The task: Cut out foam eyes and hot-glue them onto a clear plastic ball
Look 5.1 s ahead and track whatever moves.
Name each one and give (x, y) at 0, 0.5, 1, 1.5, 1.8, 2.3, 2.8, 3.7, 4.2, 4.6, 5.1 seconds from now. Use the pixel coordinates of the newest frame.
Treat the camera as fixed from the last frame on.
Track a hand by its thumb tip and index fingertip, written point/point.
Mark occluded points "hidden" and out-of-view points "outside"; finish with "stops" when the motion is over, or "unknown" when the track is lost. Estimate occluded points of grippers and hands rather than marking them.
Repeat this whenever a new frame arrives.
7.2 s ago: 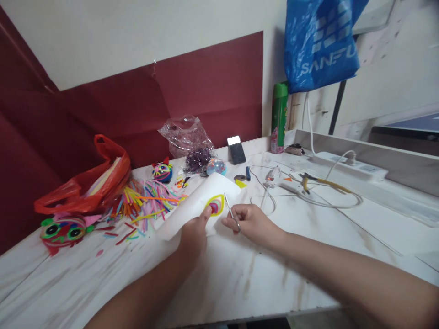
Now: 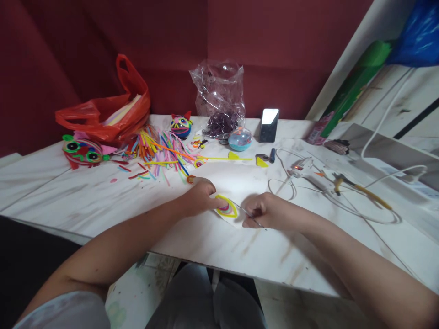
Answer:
yellow-rimmed craft eye: (226, 207) (227, 209) (227, 213) (226, 216) (233, 190) (225, 196) (224, 201) (219, 198) (220, 200) stops
small metal scissors: (247, 213) (247, 216) (247, 218) (246, 220) (249, 203) (244, 207) (242, 205) (244, 209) stops
left hand: (227, 205)/(217, 205) (228, 208)/(218, 208) (229, 211)/(217, 212) (228, 214)/(214, 213) (221, 181)/(211, 171) (228, 190)/(225, 188) (228, 193)/(226, 190) (230, 194)/(224, 190) (230, 196)/(227, 189) (230, 197)/(227, 191) (232, 201)/(227, 195)
right hand: (242, 226)/(262, 218) (242, 228)/(258, 223) (242, 230)/(260, 223) (240, 228)/(259, 222) (239, 210)/(263, 204) (233, 215)/(255, 211) (236, 215)/(257, 212) (237, 218)/(259, 211) (236, 221)/(258, 212) stops

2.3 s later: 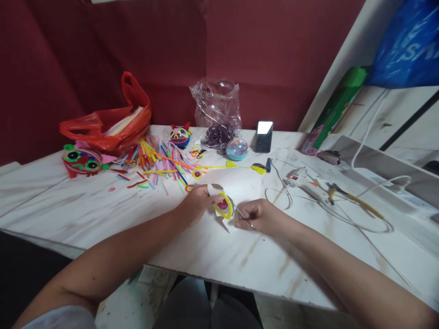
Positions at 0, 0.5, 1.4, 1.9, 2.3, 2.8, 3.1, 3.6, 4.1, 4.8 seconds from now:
left hand: (227, 199)/(224, 197) (227, 203)/(225, 200) (229, 203)/(223, 200) (228, 206)/(225, 198) (229, 206)/(225, 200) (231, 210)/(226, 205) (229, 207)/(226, 198) (227, 208)/(228, 200) (227, 210)/(227, 209) (227, 207)/(224, 206)
right hand: (232, 225)/(253, 221) (235, 224)/(255, 222) (236, 228)/(258, 221) (235, 231)/(256, 222) stops

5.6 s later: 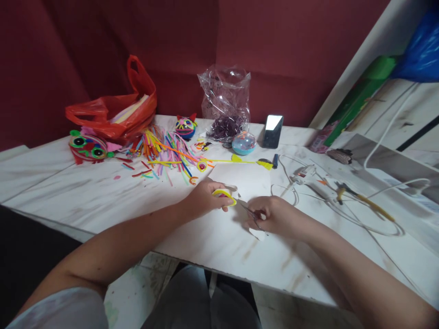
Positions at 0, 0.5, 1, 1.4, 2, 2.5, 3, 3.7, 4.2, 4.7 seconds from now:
yellow-rimmed craft eye: (224, 196) (227, 201) (227, 203) (227, 200) (229, 206) (229, 208) (228, 205) (228, 206) (229, 211) (227, 207)
small metal scissors: (250, 211) (249, 214) (250, 216) (250, 213) (248, 215) (248, 214) (249, 211) (248, 212) (248, 215) (266, 204)
left hand: (234, 202)/(228, 204) (234, 208)/(228, 210) (236, 211)/(230, 213) (235, 204)/(232, 203) (234, 206)/(230, 207) (235, 209)/(230, 209) (233, 206)/(229, 204) (233, 205)/(229, 204) (235, 210)/(229, 210) (233, 204)/(229, 204)
right hand: (246, 224)/(257, 224) (244, 227)/(256, 227) (243, 227)/(259, 226) (242, 223)/(265, 219) (240, 226)/(264, 222) (244, 226)/(261, 227) (245, 222)/(259, 224) (245, 222)/(260, 224) (244, 225)/(258, 225) (248, 209)/(264, 212)

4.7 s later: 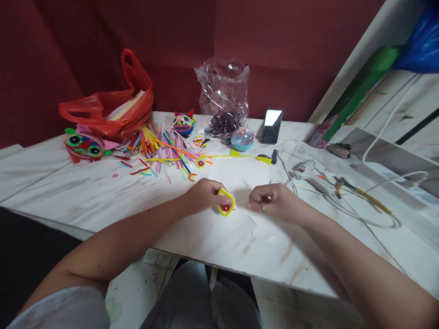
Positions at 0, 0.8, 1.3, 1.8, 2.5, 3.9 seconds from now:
white paper sheet: (240, 179) (234, 182) (308, 120) (353, 139) (360, 143) (360, 143)
small metal scissors: (264, 200) (273, 161) (403, 106) (388, 154) hidden hidden
long yellow pipe cleaner: (229, 156) (229, 156) (297, 86) (313, 129) (312, 138) (210, 156)
left hand: (231, 200)/(227, 200) (215, 201)/(220, 192) (210, 193)/(215, 181) (211, 193)/(216, 182) stops
right hand: (246, 205)/(263, 208) (264, 174)/(266, 174) (363, 121)/(357, 119) (360, 155)/(366, 157) (323, 138)/(328, 138) unknown

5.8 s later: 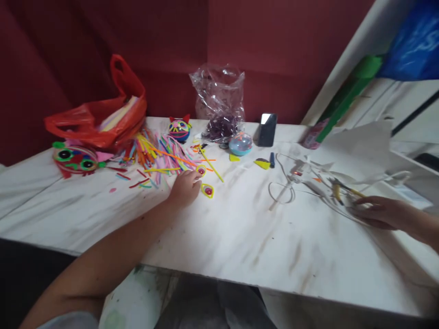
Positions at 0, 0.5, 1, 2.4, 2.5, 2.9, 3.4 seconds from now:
yellow-rimmed craft eye: (208, 191) (210, 193) (221, 201) (231, 204) (231, 204) (231, 204) (229, 193)
clear plastic ball with blue band: (240, 143) (240, 143) (240, 143) (242, 161) (243, 180) (267, 170) (253, 183)
left hand: (200, 181)/(203, 178) (213, 198)/(212, 196) (220, 200)/(209, 206) (214, 191)/(215, 184) (221, 198)/(221, 191) (224, 198)/(225, 190) (232, 201)/(224, 198)

